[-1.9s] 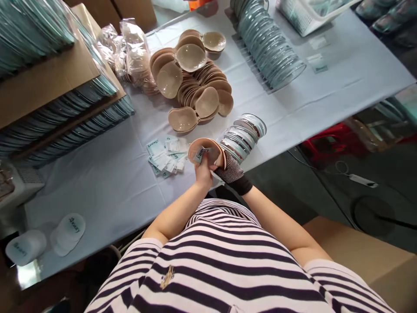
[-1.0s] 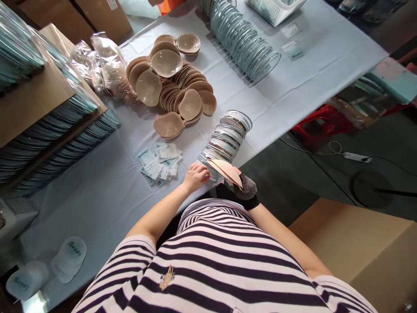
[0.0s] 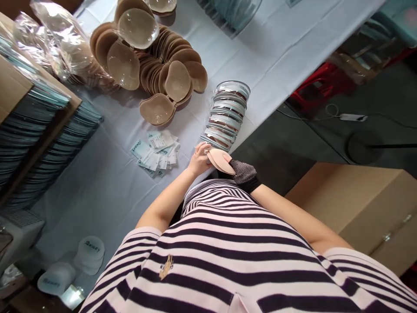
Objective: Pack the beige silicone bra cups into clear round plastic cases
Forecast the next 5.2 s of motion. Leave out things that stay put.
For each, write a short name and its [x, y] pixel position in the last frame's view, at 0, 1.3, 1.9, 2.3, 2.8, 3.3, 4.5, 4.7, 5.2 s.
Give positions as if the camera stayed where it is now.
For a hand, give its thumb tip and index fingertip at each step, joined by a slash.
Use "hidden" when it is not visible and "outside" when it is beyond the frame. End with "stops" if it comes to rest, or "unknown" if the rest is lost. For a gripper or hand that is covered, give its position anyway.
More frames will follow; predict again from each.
stack of filled clear round cases: [225, 117] [230, 117] [230, 118] [232, 115] [241, 106] [242, 103] [244, 95] [247, 94] [254, 81]
left hand: [217, 164]/[214, 160] [218, 164]/[216, 162] [217, 159]/[219, 155] [213, 158]/[216, 146] [222, 164]/[224, 152] [223, 88]/[224, 91] [224, 93]/[222, 85] [227, 107]/[222, 91] [227, 105]/[226, 91]
right hand: [227, 169]/[224, 156] [222, 155]/[221, 154] [219, 153]/[217, 153] [223, 161]/[225, 155] [231, 89]/[236, 77] [238, 99]/[232, 101] [227, 100]/[227, 104] [238, 119]/[234, 120] [229, 112]/[230, 117]

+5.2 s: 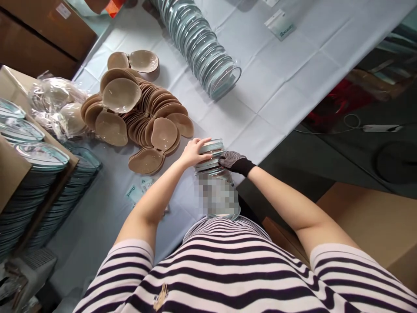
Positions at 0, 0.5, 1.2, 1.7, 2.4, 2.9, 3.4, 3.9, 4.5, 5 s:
stack of filled clear round cases: [216, 179] [216, 182] [217, 182] [214, 184] [209, 176] [206, 170] [207, 169] [209, 164] stops
left hand: [211, 156]/[210, 140] [213, 159]/[211, 142] [213, 164]/[212, 146] [213, 166]/[210, 148] [223, 206]/[222, 186] [208, 190]/[193, 177] [213, 189]/[198, 176] [218, 207]/[218, 191] stops

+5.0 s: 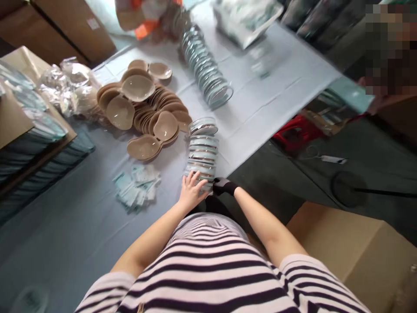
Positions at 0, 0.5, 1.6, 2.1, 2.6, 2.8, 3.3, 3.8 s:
stack of filled clear round cases: [202, 154] [203, 151] [202, 151] [202, 150] [202, 152] [199, 151] [193, 146] [196, 149]
left hand: [206, 192]/[206, 182] [205, 190]/[206, 180] [195, 179]/[187, 169] [198, 186]/[194, 184] [196, 181]/[179, 167] [194, 182]/[180, 166] [193, 178]/[174, 165] [197, 182]/[179, 166]
right hand: [211, 187]/[211, 188] [210, 183]/[207, 187] [196, 183]/[197, 180] [199, 184]/[201, 183] [196, 181]/[198, 181] [192, 177]/[193, 176] [186, 171]/[189, 170] [182, 159]/[182, 158]

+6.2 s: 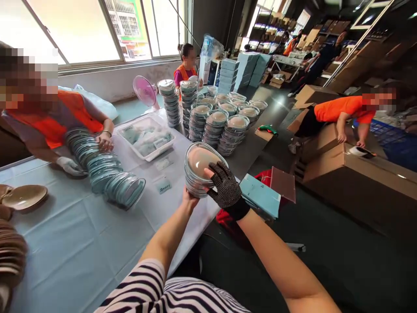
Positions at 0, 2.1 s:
left hand: [188, 180]/[197, 179] outside
right hand: [205, 186]/[204, 170] outside

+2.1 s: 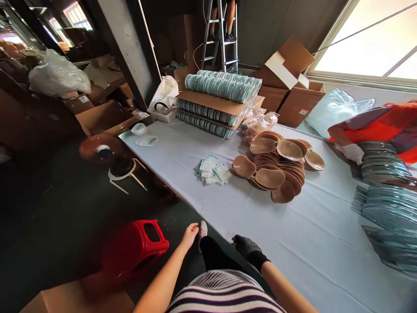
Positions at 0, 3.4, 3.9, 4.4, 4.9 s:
long row of empty clear cases: [218, 88] [338, 280] [330, 187] stops
brown cardboard sheet: [212, 102] [212, 102] [212, 102] [217, 108] [216, 109]
left hand: [201, 230]/[201, 228] [340, 198]/[333, 188] [301, 181]/[313, 179] [201, 113]/[206, 106] [191, 105]/[197, 103]

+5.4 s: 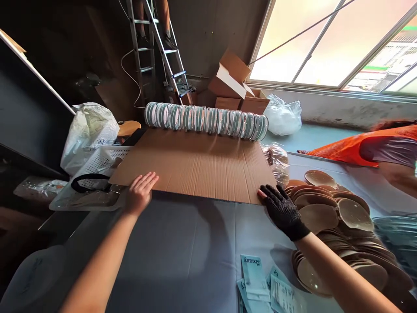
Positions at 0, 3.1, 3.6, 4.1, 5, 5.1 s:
brown cardboard sheet: [194, 165] [197, 157] stops
joined pair of beige silicone bra cups: [347, 285] [347, 285] [340, 281] [341, 279] outside outside
left hand: [148, 188]/[161, 177] outside outside [339, 295]/[335, 279] outside outside
right hand: [266, 202]/[256, 192] outside [337, 277]/[328, 269] [340, 278]/[326, 270] outside unknown

